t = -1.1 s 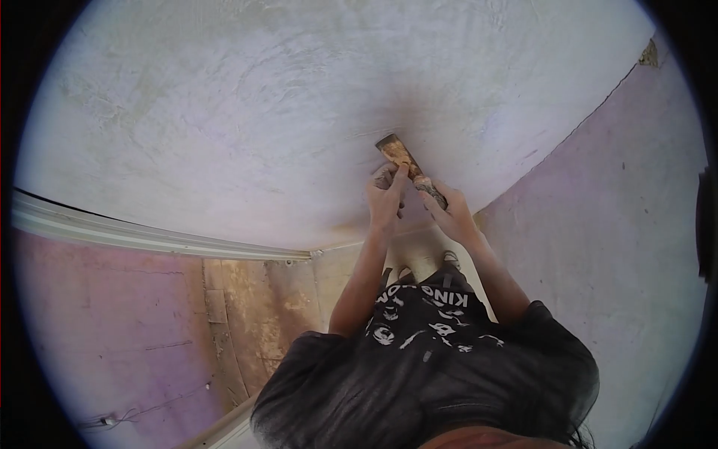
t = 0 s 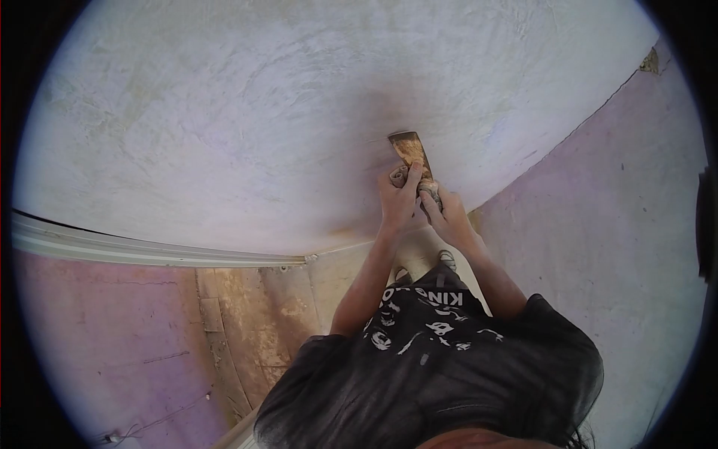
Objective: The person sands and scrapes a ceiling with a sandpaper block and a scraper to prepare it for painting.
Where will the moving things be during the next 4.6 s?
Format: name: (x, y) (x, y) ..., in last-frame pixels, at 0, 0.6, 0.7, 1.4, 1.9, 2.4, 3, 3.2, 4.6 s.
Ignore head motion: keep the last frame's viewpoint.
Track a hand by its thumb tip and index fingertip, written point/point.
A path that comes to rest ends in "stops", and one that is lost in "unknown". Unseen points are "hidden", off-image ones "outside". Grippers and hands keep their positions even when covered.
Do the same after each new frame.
rusty metal scraper: (418, 167) (417, 168) (417, 168) (420, 163) (420, 164) (426, 158) (411, 158) (414, 159) (386, 158)
left hand: (419, 164)/(422, 177) (418, 165)/(423, 178) (418, 165)/(423, 179) (420, 159)/(430, 178) (414, 158)/(424, 171) (418, 157)/(430, 169) (408, 154)/(421, 168) (409, 159)/(423, 170) (391, 153)/(400, 166)
right hand: (423, 197)/(421, 191) (425, 197)/(424, 188) (426, 193)/(426, 189) (436, 190)/(441, 186) (434, 191)/(431, 188) (441, 183)/(442, 178) (435, 178)/(435, 171) (431, 181)/(430, 170) (416, 176)/(419, 163)

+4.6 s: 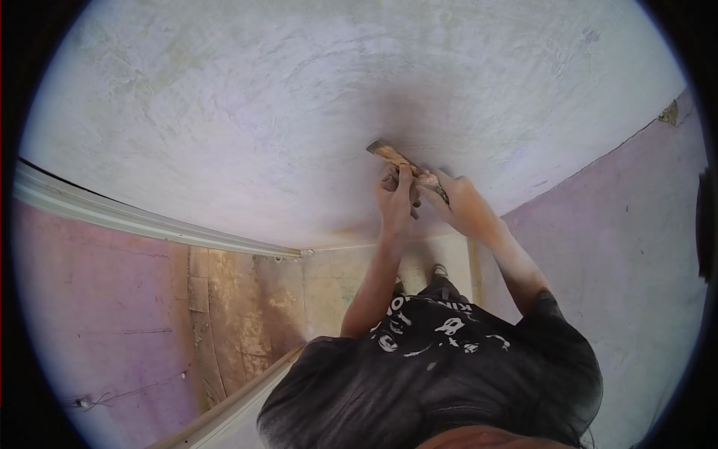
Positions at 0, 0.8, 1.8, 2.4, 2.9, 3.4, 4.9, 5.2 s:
rusty metal scraper: (404, 166) (382, 233) (434, 288) (399, 336) hidden hidden (343, 190) (342, 187)
sandpaper block: hidden hidden (431, 319) hidden hidden hidden (383, 237) (369, 238)
left hand: (409, 162)/(416, 177) (379, 244)/(389, 235) (318, 373)/(316, 362) (339, 402)/(337, 393) (310, 383)/(307, 374) (282, 367)/(281, 360) (346, 202)/(360, 210) (351, 217)/(360, 204)
right hand: (431, 189)/(435, 176) (389, 261)/(393, 245) (432, 320)/(433, 303) (402, 344)/(403, 333) (465, 368)/(466, 364) (387, 366)/(395, 367) (381, 251)/(385, 243) (368, 237)/(374, 222)

